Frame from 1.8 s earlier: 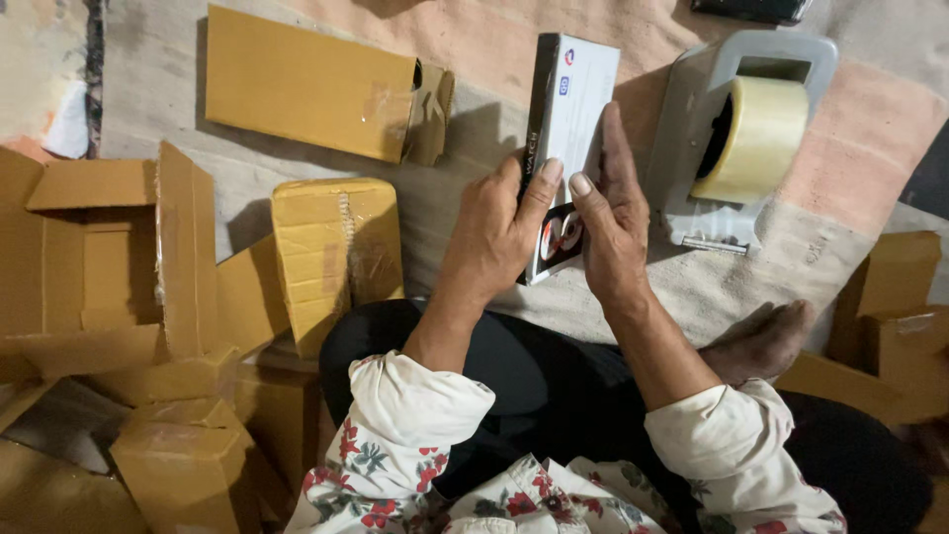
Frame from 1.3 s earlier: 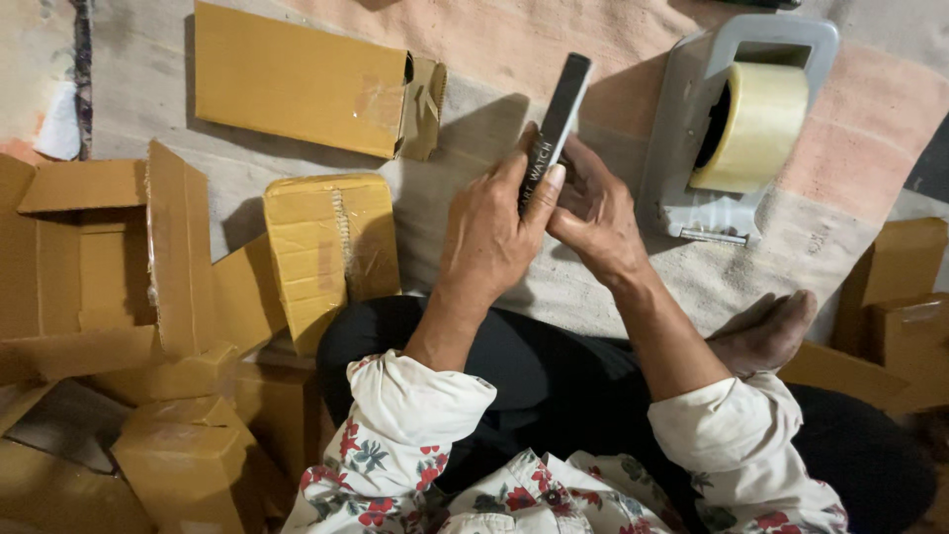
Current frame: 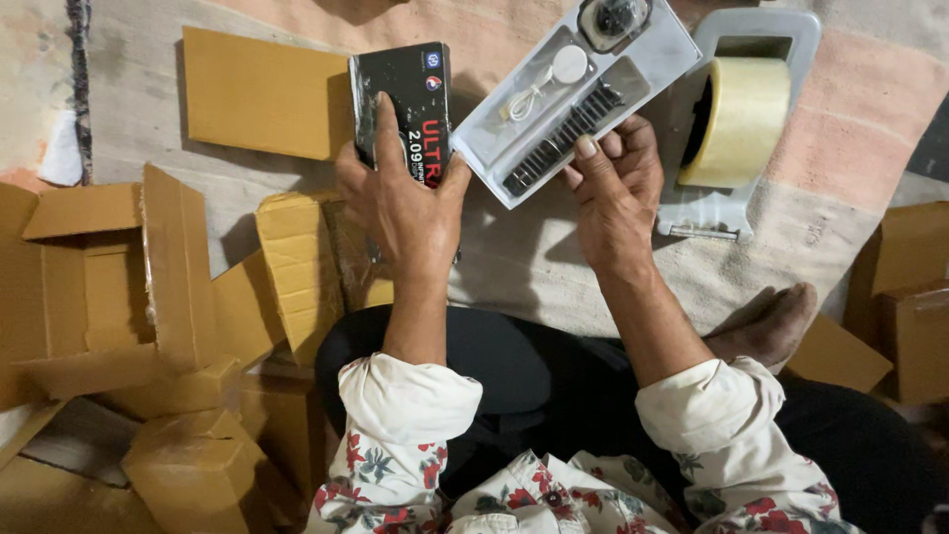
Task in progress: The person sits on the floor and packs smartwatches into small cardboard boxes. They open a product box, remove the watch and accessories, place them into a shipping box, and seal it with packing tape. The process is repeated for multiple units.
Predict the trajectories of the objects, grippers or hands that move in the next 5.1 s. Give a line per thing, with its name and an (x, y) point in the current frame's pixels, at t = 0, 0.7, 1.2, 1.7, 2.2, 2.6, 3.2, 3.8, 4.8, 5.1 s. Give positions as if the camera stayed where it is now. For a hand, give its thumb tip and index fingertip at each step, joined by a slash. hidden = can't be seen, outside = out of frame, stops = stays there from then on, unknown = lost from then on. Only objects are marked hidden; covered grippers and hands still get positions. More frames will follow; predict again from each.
white tray with smartwatch and accessories: (575, 93) (552, 125) (626, 227) (516, 175) (522, 283) (351, 392) outside outside (537, 404) (560, 262)
left hand: (462, 164)/(379, 99) (442, 129)/(479, 130) (485, 160)/(527, 172) (376, 163)/(429, 159) (380, 249)/(423, 247) (196, 449)/(266, 420) outside outside (541, 532)/(558, 531) (481, 354)/(464, 350)
right hand: (586, 143)/(608, 125) (607, 186)/(663, 137) (469, 281)/(519, 161) (436, 338)/(456, 231) (427, 373)/(431, 281) outside/(388, 445) outside outside (605, 433)/(539, 376) (603, 276)/(570, 244)

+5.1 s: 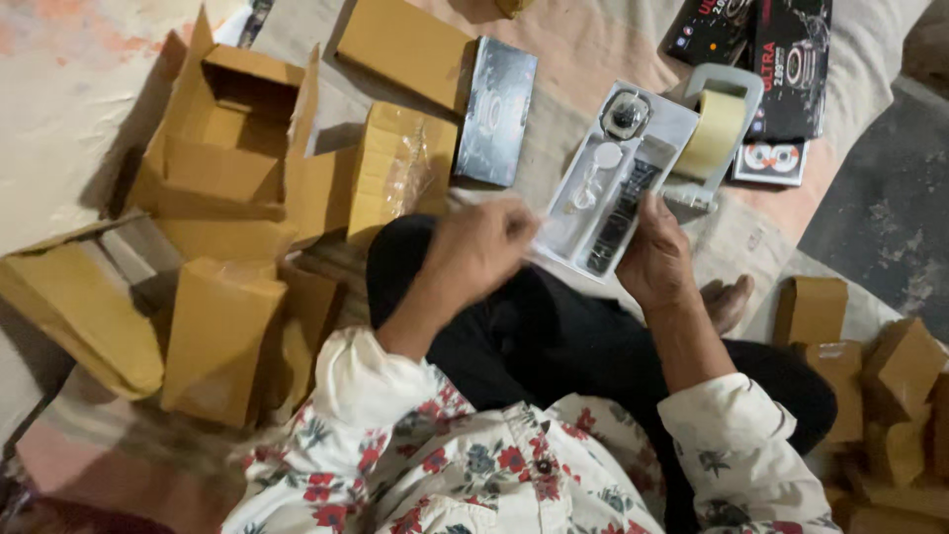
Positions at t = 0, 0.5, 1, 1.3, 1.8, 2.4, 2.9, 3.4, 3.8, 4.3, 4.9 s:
black smartwatch box lid: (495, 113) (521, 88) (571, 20) (601, 88) (532, 77) (543, 77) (581, 89) (620, 145) (642, 147) stops
white tray with smartwatch and accessories: (615, 182) (626, 136) (663, 111) (639, 139) (673, 134) (590, 169) (585, 169) (637, 183) (662, 173) (648, 179) (651, 168)
left hand: (544, 230)/(523, 237) (512, 91)/(545, 73) (536, 48)/(539, 11) (598, 96)/(578, 61) (547, 116)/(511, 42) (549, 115)/(518, 41) (579, 118)/(577, 59) (593, 208)/(647, 109) (613, 195)/(657, 109) (619, 203)/(660, 115) (624, 179)/(637, 130)
right hand: (649, 192)/(624, 172) (647, 154)/(634, 131) (658, 155)/(658, 135) (636, 178)/(635, 161) (660, 179)/(660, 172) (567, 205)/(575, 183) (570, 209)/(577, 194) (587, 218)/(591, 174) (658, 178)/(628, 154) (639, 176)/(643, 153) (644, 169)/(652, 146)

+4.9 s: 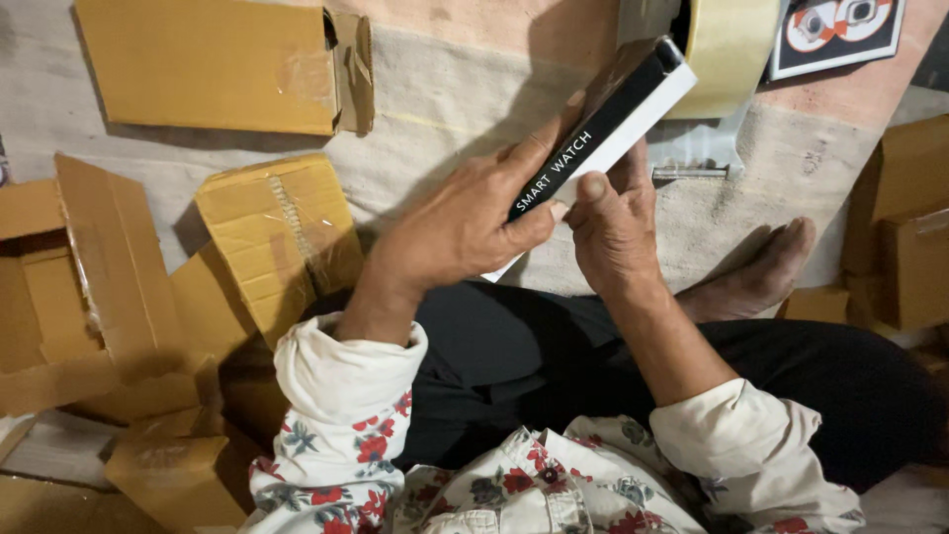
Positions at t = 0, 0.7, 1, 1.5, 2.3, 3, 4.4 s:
black smartwatch box lid: (581, 133) (554, 124) (605, 98) (551, 266) (579, 151) (756, 86) (557, 329)
white tray with smartwatch and accessories: (601, 160) (570, 164) (607, 119) hidden hidden hidden hidden
flat brown cardboard shipping box: (220, 68) (220, 68) (220, 68) (220, 68) (182, 58) (308, 59) (397, 256)
left hand: (557, 211)/(563, 112) (530, 190)/(532, 51) (564, 210)/(573, 76) (530, 123)/(484, 134) (348, 47)/outside outside (457, 126)/(447, 120)
right hand: (586, 181)/(599, 110) (546, 190)/(598, 103) (558, 183)/(592, 109) (623, 155)/(541, 173) (655, 176)/(663, 150) (759, 217)/(756, 167) (545, 256)/(528, 193)

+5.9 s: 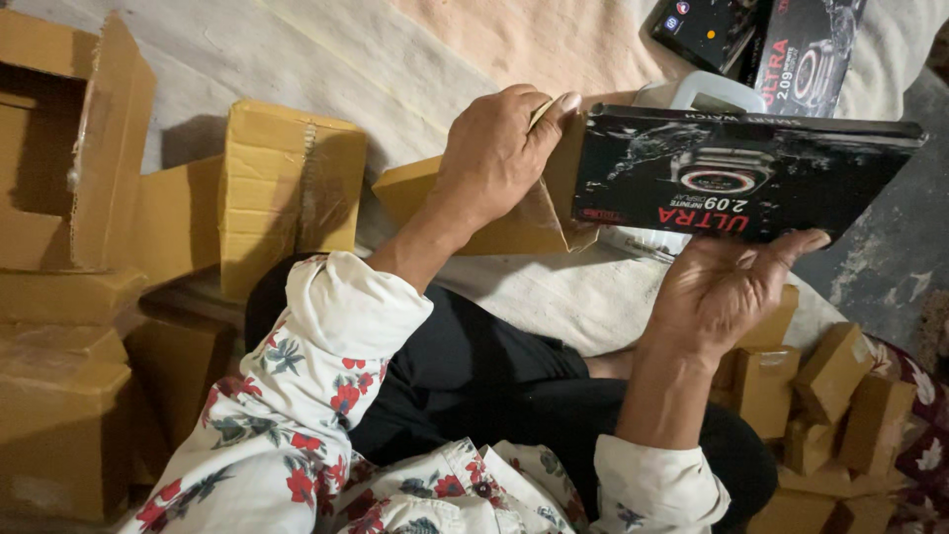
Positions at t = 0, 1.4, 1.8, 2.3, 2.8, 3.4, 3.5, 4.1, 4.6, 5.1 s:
flat brown cardboard shipping box: (489, 208) (558, 205) (556, 229) (538, 226) (534, 256) (529, 252) (527, 254) (528, 244) (577, 187) (566, 193)
strip of clear tape: hidden hidden hidden hidden hidden (670, 256) (656, 267) (620, 284) (620, 288) (616, 292)
left hand: (570, 105)/(545, 131) (603, 145)/(572, 134) (622, 167)/(596, 129) (586, 204)/(593, 162) (594, 243)/(675, 179) (584, 215)/(638, 166) (587, 215)/(634, 166) (583, 219)/(639, 154) (613, 157)/(635, 92) (603, 167)/(617, 111)
right hand: (816, 241)/(800, 200) (638, 194)/(649, 175) (630, 201)/(653, 194) (688, 213)/(698, 201) (677, 234)/(669, 243) (701, 252)/(695, 263) (684, 270)/(672, 282) (655, 289)/(627, 301) (651, 282)/(629, 296) (647, 299)/(629, 296)

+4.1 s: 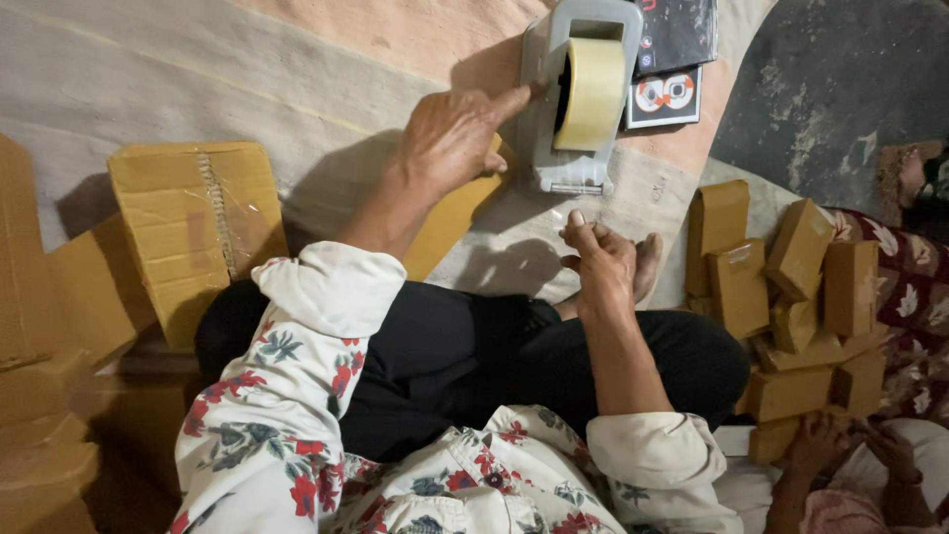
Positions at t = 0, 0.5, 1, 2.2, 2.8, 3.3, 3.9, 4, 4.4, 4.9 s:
flat brown cardboard shipping box: (451, 211) (455, 139) (448, 149) (427, 155) (425, 166) (430, 165) (450, 222) (448, 234) (465, 237) (454, 216)
strip of clear tape: (558, 220) (559, 224) (555, 230) (447, 106) (444, 117) (453, 115) hidden hidden hidden hidden
left hand: (497, 167)/(527, 82) (482, 95)/(471, 18) (477, 109)/(463, 45) (449, 109)/(432, 40) (440, 97)/(450, 64) (438, 60)/(451, 71) (479, 180)/(482, 142) (486, 194)/(493, 154) (515, 211)/(537, 168) (519, 173)/(562, 145)
right hand: (591, 214)/(571, 234) (584, 209)/(571, 229) (585, 226)/(569, 230) (480, 135)/(507, 80) (481, 142)/(500, 96) (509, 110)/(509, 87) (493, 152)/(504, 127) (495, 166)/(502, 136) (600, 184)/(613, 177) (619, 158)/(610, 163)

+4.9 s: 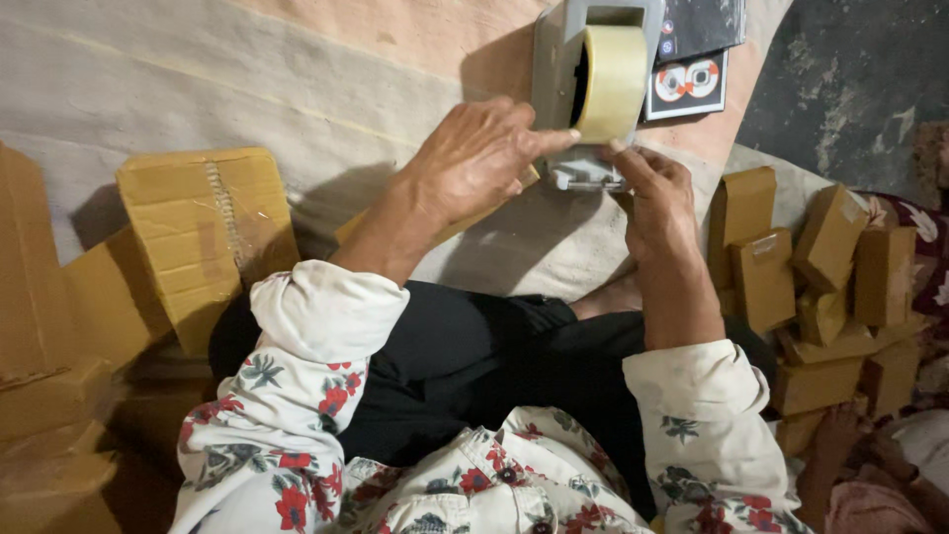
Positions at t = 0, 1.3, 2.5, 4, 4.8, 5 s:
flat brown cardboard shipping box: (452, 215) (404, 202) (435, 167) (439, 193) (372, 148) (374, 135)
strip of clear tape: (596, 160) (578, 189) (473, 207) hidden hidden hidden
left hand: (517, 169)/(561, 138) (507, 159)/(528, 133) (454, 190)/(395, 127) (459, 217)/(414, 182) (331, 117)/(300, 124) (244, 104)/(254, 131)
right hand: (622, 148)/(614, 154) (584, 198)/(571, 210) (487, 194)/(561, 61) (448, 223)/(496, 125) (436, 201)/(480, 158) (471, 178)/(511, 147)

